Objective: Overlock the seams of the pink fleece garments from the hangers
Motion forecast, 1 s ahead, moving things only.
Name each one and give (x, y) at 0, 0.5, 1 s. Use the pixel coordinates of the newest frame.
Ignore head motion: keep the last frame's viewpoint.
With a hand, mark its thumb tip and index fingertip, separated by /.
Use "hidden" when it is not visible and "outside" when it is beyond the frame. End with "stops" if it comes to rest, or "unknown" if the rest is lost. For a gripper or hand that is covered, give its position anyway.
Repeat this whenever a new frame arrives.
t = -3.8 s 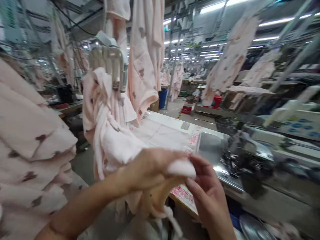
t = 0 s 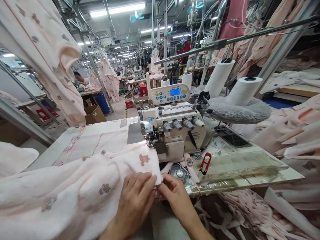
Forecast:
pink fleece garment with bear print: (82, 190) (82, 188) (80, 179)
left hand: (149, 187)/(156, 179) (151, 185)/(159, 180) (139, 143)/(139, 143)
right hand: (154, 180)/(155, 187) (166, 177)/(160, 169) (163, 172)/(157, 172)

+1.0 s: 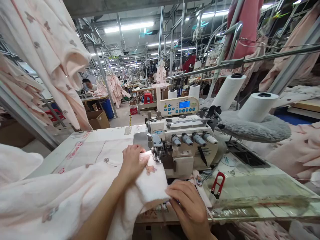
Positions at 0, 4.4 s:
right hand: (172, 193)/(166, 193) outside/(152, 234)

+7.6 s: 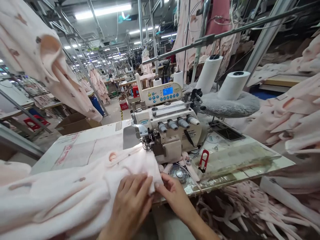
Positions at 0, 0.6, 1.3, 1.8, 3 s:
pink fleece garment with bear print: (80, 197) (76, 204) (75, 205) (76, 197) (64, 204)
left hand: (145, 186)/(152, 175) (144, 190)/(151, 185) (155, 194)/(161, 189) (137, 146)/(136, 146) (117, 138)/(116, 133)
right hand: (153, 181)/(150, 182) (156, 188)/(156, 194) (166, 186)/(160, 183) (165, 181)/(157, 182) (152, 187)/(147, 184)

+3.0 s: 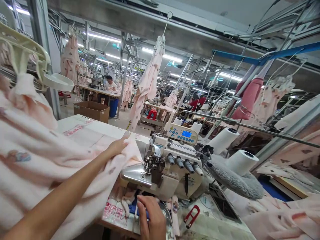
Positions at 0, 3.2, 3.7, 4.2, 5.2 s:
pink fleece garment with bear print: hidden hidden hidden (86, 154) (88, 167)

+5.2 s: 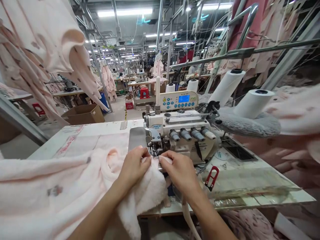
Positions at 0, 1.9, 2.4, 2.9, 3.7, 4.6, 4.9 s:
pink fleece garment with bear print: (80, 190) (77, 192) (79, 194) (79, 192) (81, 190) (79, 196) (76, 196)
left hand: (148, 158)/(148, 162) (146, 159)/(146, 159) (147, 157)/(145, 159) (141, 159)/(138, 161) (147, 154)/(148, 151) (157, 201)/(163, 199) (152, 174)/(153, 170)
right hand: (162, 157)/(160, 162) (158, 186)/(159, 190) (159, 180)/(156, 188) (157, 185)/(156, 185) (161, 182)/(158, 181) (170, 201)/(163, 192) (171, 195)/(163, 195)

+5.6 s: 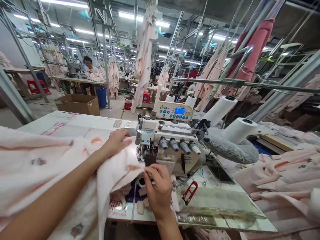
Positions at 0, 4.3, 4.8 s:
left hand: (130, 139)/(129, 139) (76, 199)/(99, 169) (65, 154)/(55, 160)

